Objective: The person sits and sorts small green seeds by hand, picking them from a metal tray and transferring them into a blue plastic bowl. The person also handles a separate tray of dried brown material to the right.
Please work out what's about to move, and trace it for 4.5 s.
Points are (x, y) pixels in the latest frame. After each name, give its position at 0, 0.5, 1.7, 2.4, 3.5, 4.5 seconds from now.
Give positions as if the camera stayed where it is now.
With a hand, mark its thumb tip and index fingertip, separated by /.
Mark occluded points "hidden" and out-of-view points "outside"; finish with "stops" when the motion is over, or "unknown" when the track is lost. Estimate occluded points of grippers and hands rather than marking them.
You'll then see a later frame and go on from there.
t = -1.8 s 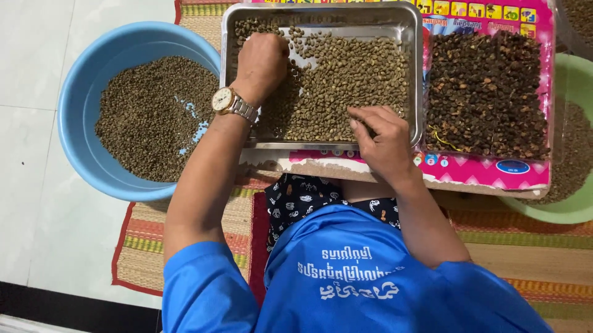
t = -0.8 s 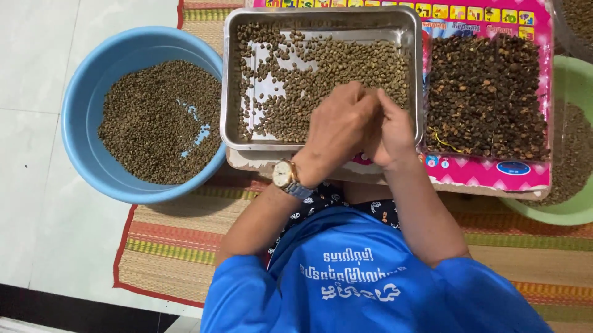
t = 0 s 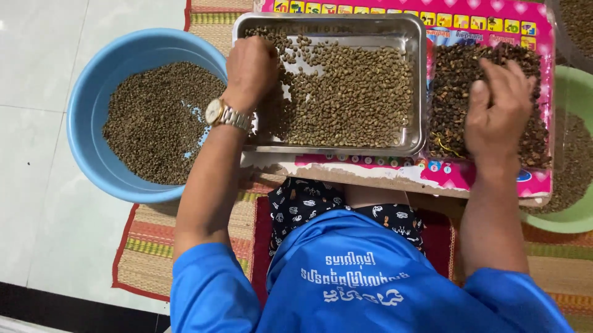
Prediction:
left hand: (266, 57)/(274, 59) (267, 52)/(263, 51) (364, 99)/(369, 96) (267, 45)/(275, 25) (289, 120)/(296, 90) (257, 54)/(252, 64)
right hand: (482, 79)/(480, 64) (430, 93)/(435, 73) (374, 101)/(375, 105) (519, 84)/(526, 74) (361, 126)/(361, 124) (366, 127)/(362, 119)

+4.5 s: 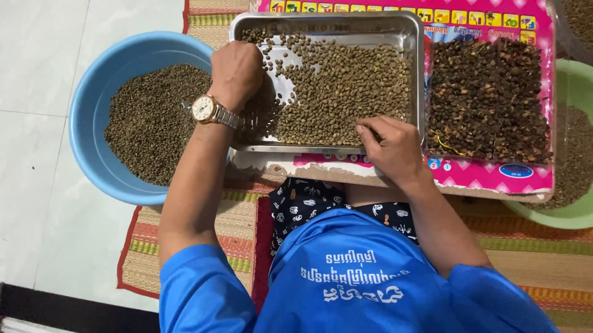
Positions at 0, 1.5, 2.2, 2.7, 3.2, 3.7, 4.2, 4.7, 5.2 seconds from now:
left hand: (254, 57)/(249, 68) (259, 64)/(253, 74) (268, 75)/(261, 80) (335, 86)/(327, 93) (263, 70)/(264, 70) (277, 77)/(266, 77) (330, 85)/(336, 85) (260, 73)/(260, 70) (241, 53)/(248, 32)
right hand: (362, 128)/(359, 121) (357, 127)/(354, 118) (357, 127)/(355, 115) (352, 84)/(341, 95) (367, 80)/(339, 82) (362, 86)/(333, 88) (359, 82)/(338, 84) (515, 42)/(497, 42) (444, 77)/(443, 66)

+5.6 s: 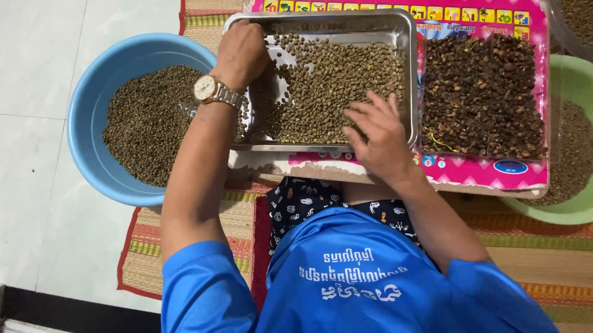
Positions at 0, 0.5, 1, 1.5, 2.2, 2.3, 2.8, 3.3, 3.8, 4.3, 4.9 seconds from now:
left hand: (254, 41)/(257, 48) (240, 26)/(258, 28) (324, 101)/(301, 67) (339, 155)/(325, 126) (225, 125)/(219, 113) (228, 128)/(221, 115) (223, 123)/(221, 117) (330, 217)/(326, 218) (329, 228)/(332, 224) (259, 141)/(260, 134) (243, 136)/(245, 131)
right hand: (345, 129)/(343, 114) (347, 128)/(345, 112) (349, 129)/(347, 114) (346, 128)/(347, 115) (339, 155)/(345, 146) (342, 157)/(348, 147) (341, 146)/(346, 137) (315, 133)/(314, 125) (288, 84)/(288, 86) (305, 72)/(301, 82) (293, 70)/(295, 71)

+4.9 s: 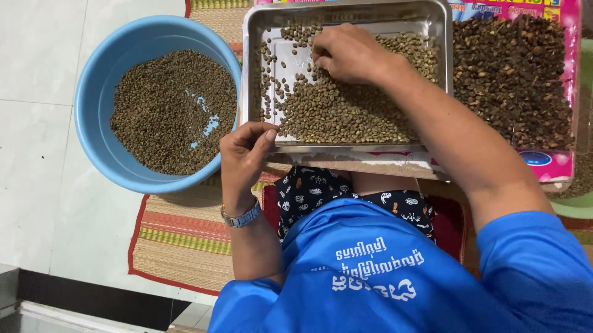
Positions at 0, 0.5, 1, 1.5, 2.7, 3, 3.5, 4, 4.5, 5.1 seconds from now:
left hand: (276, 135)/(276, 129) (282, 132)/(282, 127) (265, 127)/(263, 121) (277, 123)/(273, 112) (320, 59)/(316, 65) (377, 68)/(379, 72) (419, 59)/(410, 69) (385, 66)/(390, 69) (353, 91)/(355, 93) (301, 94)/(313, 81)
right hand: (319, 61)/(321, 63) (327, 64)/(329, 75) (331, 59)/(333, 65) (474, 38)/(477, 37) (391, 81)/(384, 71) (396, 64)/(389, 80) (424, 61)/(413, 69) (579, 23)/(565, 25) (529, 52)/(536, 24) (408, 117)/(403, 104)

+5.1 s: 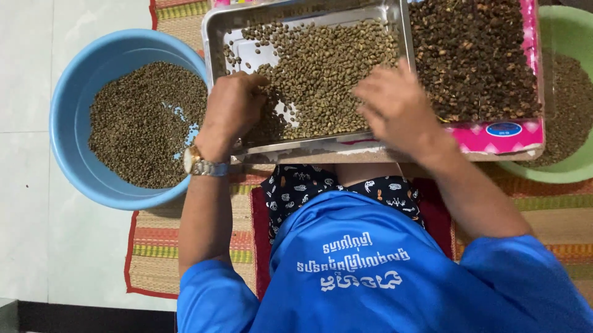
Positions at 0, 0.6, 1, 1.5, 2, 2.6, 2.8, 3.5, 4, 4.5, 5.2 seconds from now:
left hand: (258, 95)/(269, 81) (313, 117)/(326, 104) (263, 98)/(273, 86) (332, 113)/(329, 99) (297, 132)/(289, 121) (293, 158)/(283, 138) (296, 161)/(285, 140) (299, 167)/(285, 143) stops
right hand: (363, 105)/(355, 93) (338, 114)/(335, 112) (338, 114)/(335, 109) (340, 123)/(335, 120) (335, 119)/(331, 117) (306, 102)/(307, 67) (287, 111)/(274, 87) (291, 121)/(281, 98) (377, 53)/(361, 52) (313, 67)/(294, 53) (324, 107)/(316, 100)

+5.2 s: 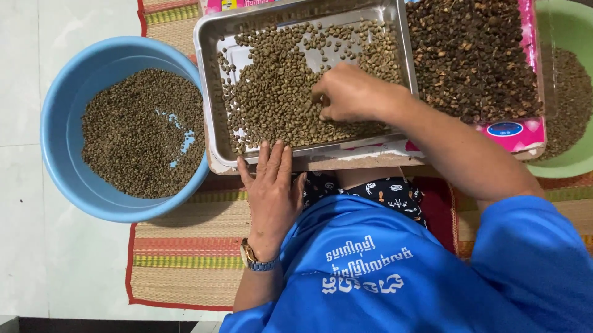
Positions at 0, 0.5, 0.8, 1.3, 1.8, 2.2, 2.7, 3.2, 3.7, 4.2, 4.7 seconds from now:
right hand: (326, 110)/(317, 102) (332, 75)/(325, 76) (328, 77)/(327, 79) (325, 76)/(328, 79) (325, 67)/(319, 72) (326, 73)/(318, 72) (488, 41)/(490, 32) (353, 107)/(350, 101) (332, 88)/(329, 91) (332, 85)/(334, 91) (322, 98)/(320, 98)

